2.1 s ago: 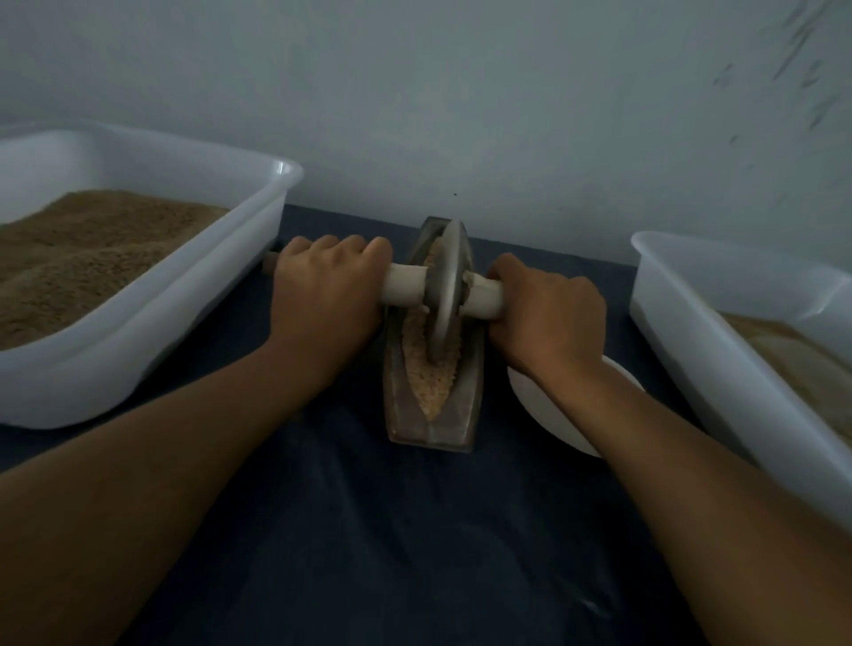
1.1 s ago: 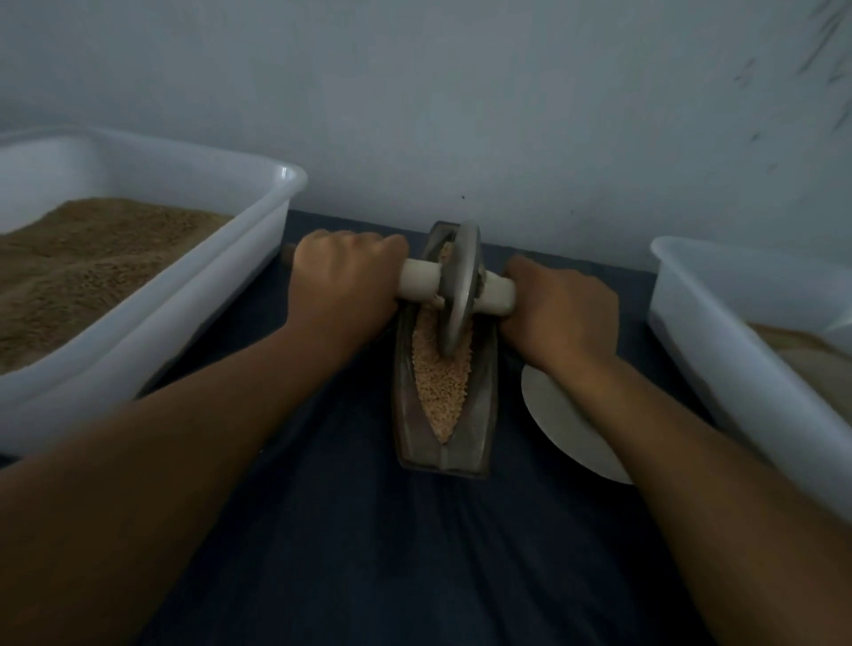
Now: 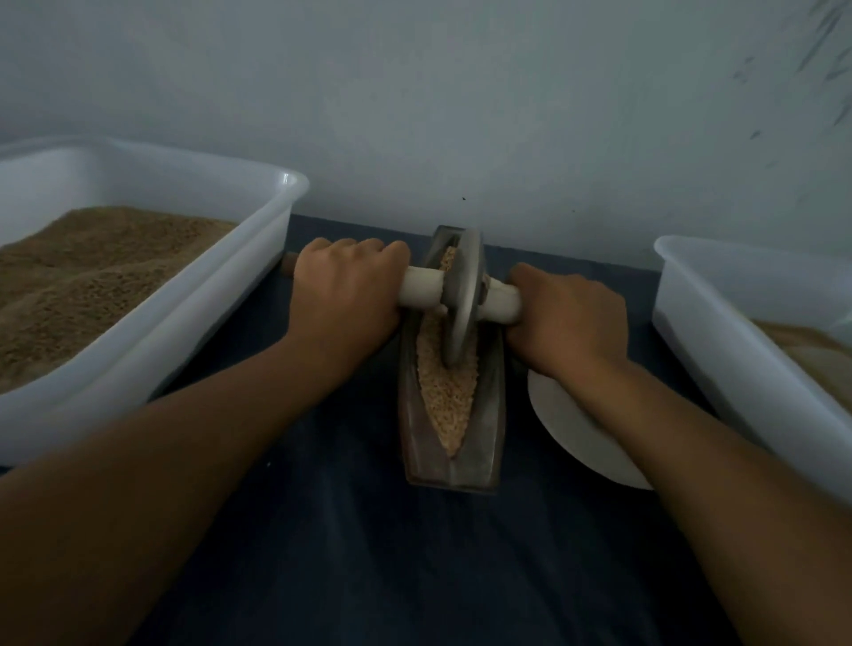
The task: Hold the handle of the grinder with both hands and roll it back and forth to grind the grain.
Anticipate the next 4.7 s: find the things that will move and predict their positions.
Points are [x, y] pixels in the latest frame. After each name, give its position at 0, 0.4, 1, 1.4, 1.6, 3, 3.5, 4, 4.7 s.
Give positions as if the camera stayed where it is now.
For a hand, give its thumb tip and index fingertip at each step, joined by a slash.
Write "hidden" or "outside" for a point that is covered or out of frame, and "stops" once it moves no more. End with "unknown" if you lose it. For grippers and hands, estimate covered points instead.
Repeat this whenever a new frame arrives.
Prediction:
metal grinding wheel with handle: [462, 296] [470, 268] [461, 299] [467, 328] [468, 328] [464, 299] [467, 327] [464, 291] [466, 287]
left hand: [391, 292]/[380, 284] [399, 266]/[393, 250] [397, 294]/[386, 286] [386, 321]/[381, 301] [387, 314]/[382, 296] [397, 297]/[386, 280] [379, 312]/[377, 302] [396, 294]/[387, 272] [392, 289]/[389, 271]
right hand: [508, 316]/[522, 304] [494, 302]/[498, 287] [505, 324]/[519, 310] [512, 367]/[524, 325] [512, 362]/[524, 325] [506, 321]/[521, 310] [511, 352]/[525, 328] [502, 313]/[514, 303] [502, 310]/[516, 299]

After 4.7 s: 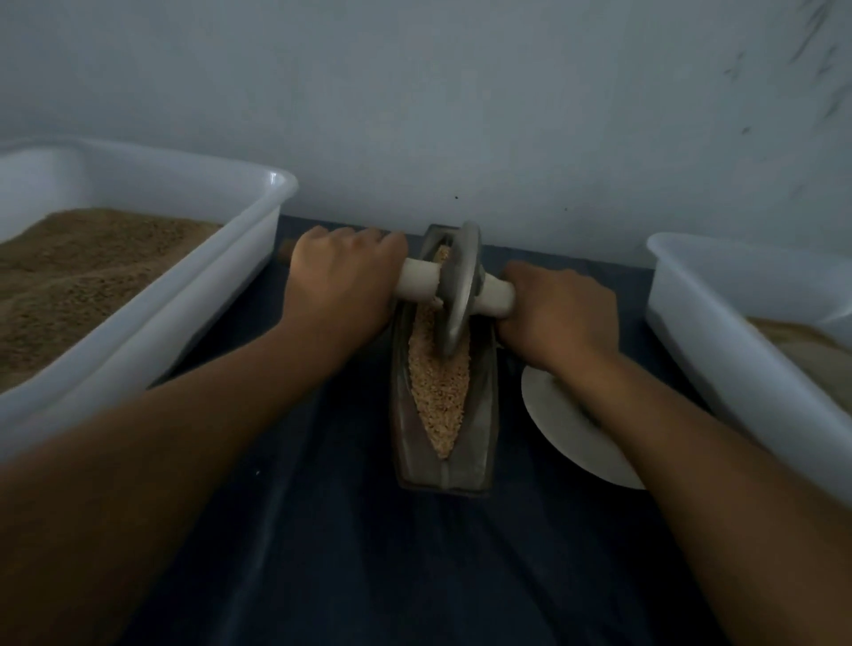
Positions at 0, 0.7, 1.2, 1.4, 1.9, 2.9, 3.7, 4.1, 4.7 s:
metal grinding wheel with handle: [458, 288] [450, 329] [455, 300] [456, 281] [452, 280] [460, 321] [455, 271] [455, 302] [459, 323]
left hand: [384, 290]/[379, 272] [367, 342]/[359, 310] [383, 304]/[371, 288] [386, 278]/[379, 269] [387, 281]/[378, 269] [374, 323]/[370, 297] [392, 276]/[384, 260] [391, 309]/[379, 285] [379, 318]/[374, 293]
right hand: [495, 310]/[509, 299] [508, 343]/[511, 314] [497, 316]/[508, 303] [494, 309]/[508, 303] [492, 301]/[506, 296] [510, 345]/[515, 324] [492, 295]/[507, 295] [503, 327]/[516, 315] [511, 347]/[522, 331]

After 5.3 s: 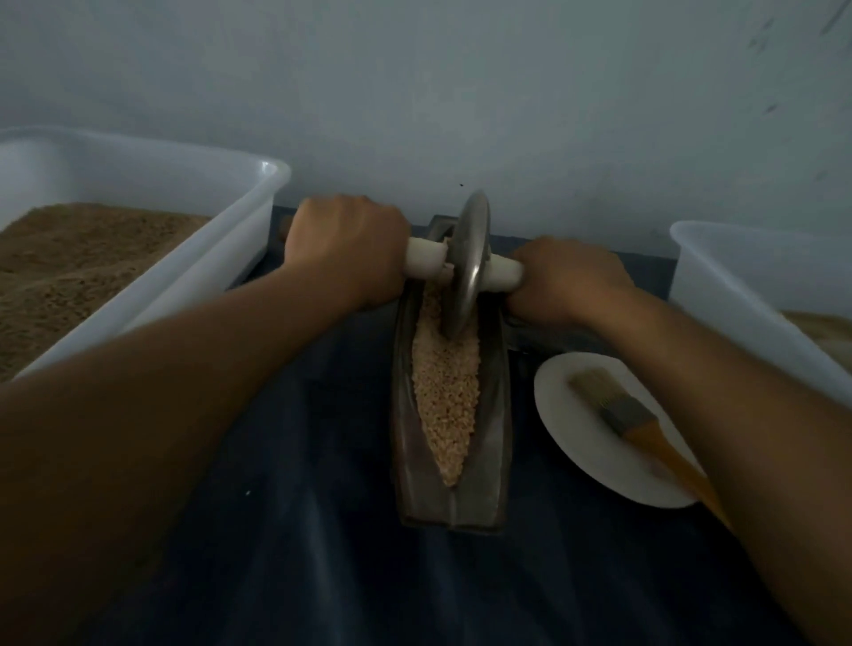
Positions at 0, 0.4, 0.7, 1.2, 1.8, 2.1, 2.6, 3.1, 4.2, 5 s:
metal grinding wheel with handle: [466, 265] [461, 272] [461, 304] [460, 326] [462, 267] [460, 261] [456, 305] [470, 335] [461, 275] [464, 339]
left hand: [393, 266]/[383, 247] [392, 276]/[383, 258] [383, 307]/[373, 289] [361, 329]/[357, 306] [393, 269]/[379, 253] [393, 271]/[381, 247] [375, 299]/[365, 289] [364, 332]/[363, 311] [390, 279]/[381, 264] [359, 340]/[357, 315]
right hand: [497, 297]/[508, 288] [502, 294]/[520, 291] [516, 328]/[532, 320] [522, 344]/[535, 325] [501, 289]/[515, 284] [498, 289]/[512, 283] [517, 322]/[528, 314] [525, 351]/[537, 337] [502, 297]/[512, 288] [525, 359]/[537, 338]

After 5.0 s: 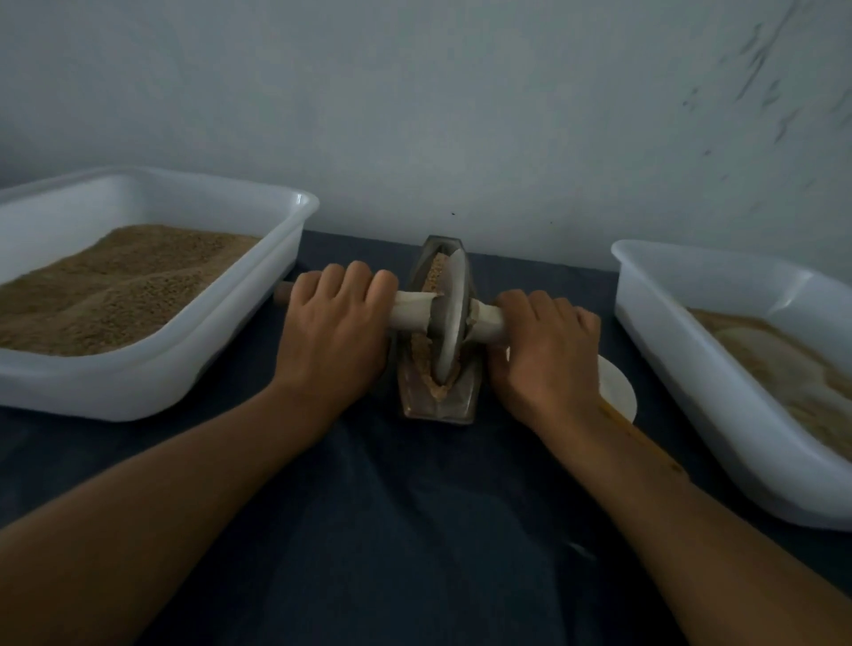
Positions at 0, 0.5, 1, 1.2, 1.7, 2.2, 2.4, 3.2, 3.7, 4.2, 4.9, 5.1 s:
metal grinding wheel with handle: [450, 317] [450, 292] [452, 280] [449, 286] [454, 314] [449, 303] [447, 289] [449, 291] [443, 314] [450, 298] [447, 281] [444, 290]
left hand: [374, 318]/[374, 298] [393, 293]/[382, 279] [397, 287]/[390, 270] [394, 290]/[389, 277] [382, 319]/[384, 296] [380, 307]/[378, 291] [384, 289]/[381, 280] [389, 294]/[387, 278] [371, 339]/[372, 305] [389, 307]/[384, 286] [395, 285]/[388, 272] [388, 298]/[382, 280]
right hand: [494, 333]/[502, 317] [488, 307]/[495, 299] [475, 305]/[489, 297] [482, 306]/[493, 300] [492, 328]/[500, 319] [491, 318]/[499, 311] [484, 303]/[490, 295] [485, 304]/[494, 294] [499, 325]/[502, 309] [487, 316]/[497, 304] [483, 297]/[492, 292] [486, 304]/[492, 293]

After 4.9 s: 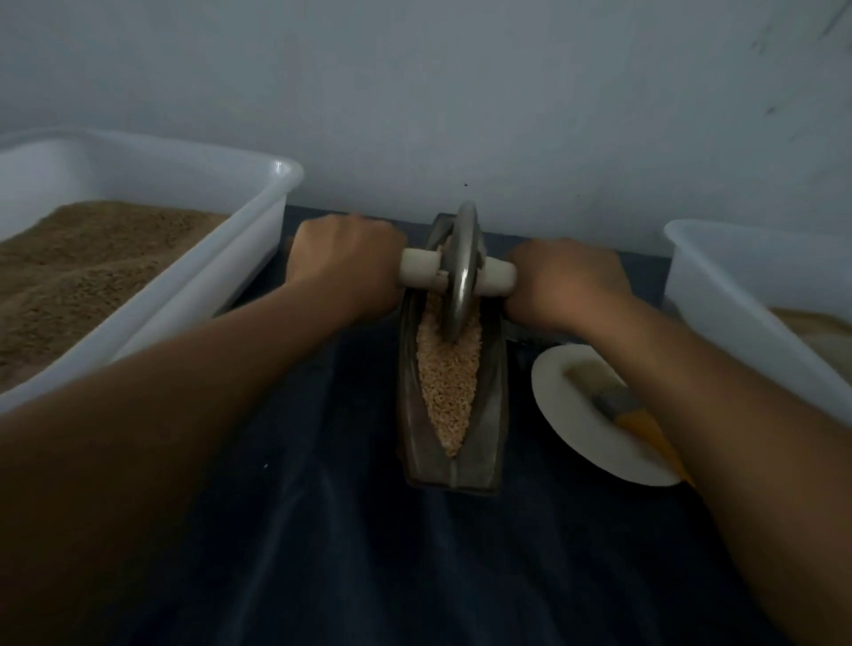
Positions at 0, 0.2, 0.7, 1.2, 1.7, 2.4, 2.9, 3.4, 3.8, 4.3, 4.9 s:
metal grinding wheel with handle: [461, 272] [456, 285] [466, 322] [464, 299] [470, 260] [463, 308] [467, 330] [457, 302] [466, 272] [468, 273] [457, 323]
left hand: [396, 278]/[388, 261] [388, 295]/[380, 273] [376, 323]/[375, 301] [391, 300]/[382, 286] [401, 263]/[392, 244] [387, 315]/[377, 294] [355, 346]/[363, 306] [370, 327]/[368, 296] [390, 278]/[388, 258] [398, 274]/[389, 258] [366, 340]/[370, 311]
right hand: [504, 292]/[515, 285] [509, 302]/[516, 289] [527, 336]/[534, 325] [515, 315]/[528, 309] [497, 304]/[514, 290] [523, 326]/[530, 321] [519, 356]/[529, 325] [506, 320]/[499, 288] [502, 309]/[503, 291] [501, 307]/[506, 295] [514, 342]/[525, 321]

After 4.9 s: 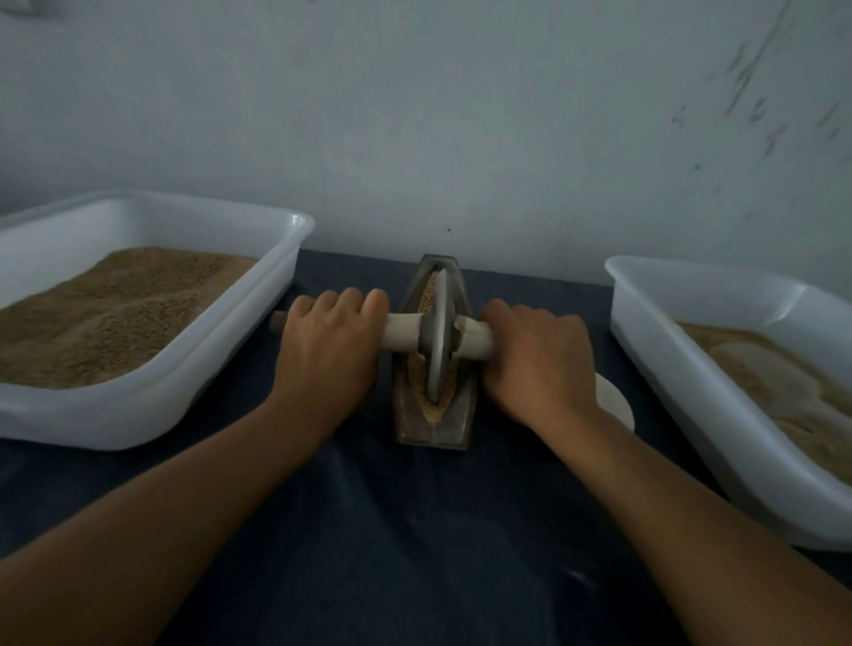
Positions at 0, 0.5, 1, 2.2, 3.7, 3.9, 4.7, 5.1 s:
metal grinding wheel with handle: [438, 336] [450, 327] [447, 297] [442, 333] hidden hidden [444, 328] [449, 309]
left hand: [367, 351]/[371, 326] [380, 331]/[375, 313] [389, 309]/[381, 290] [373, 326]/[366, 319] unknown

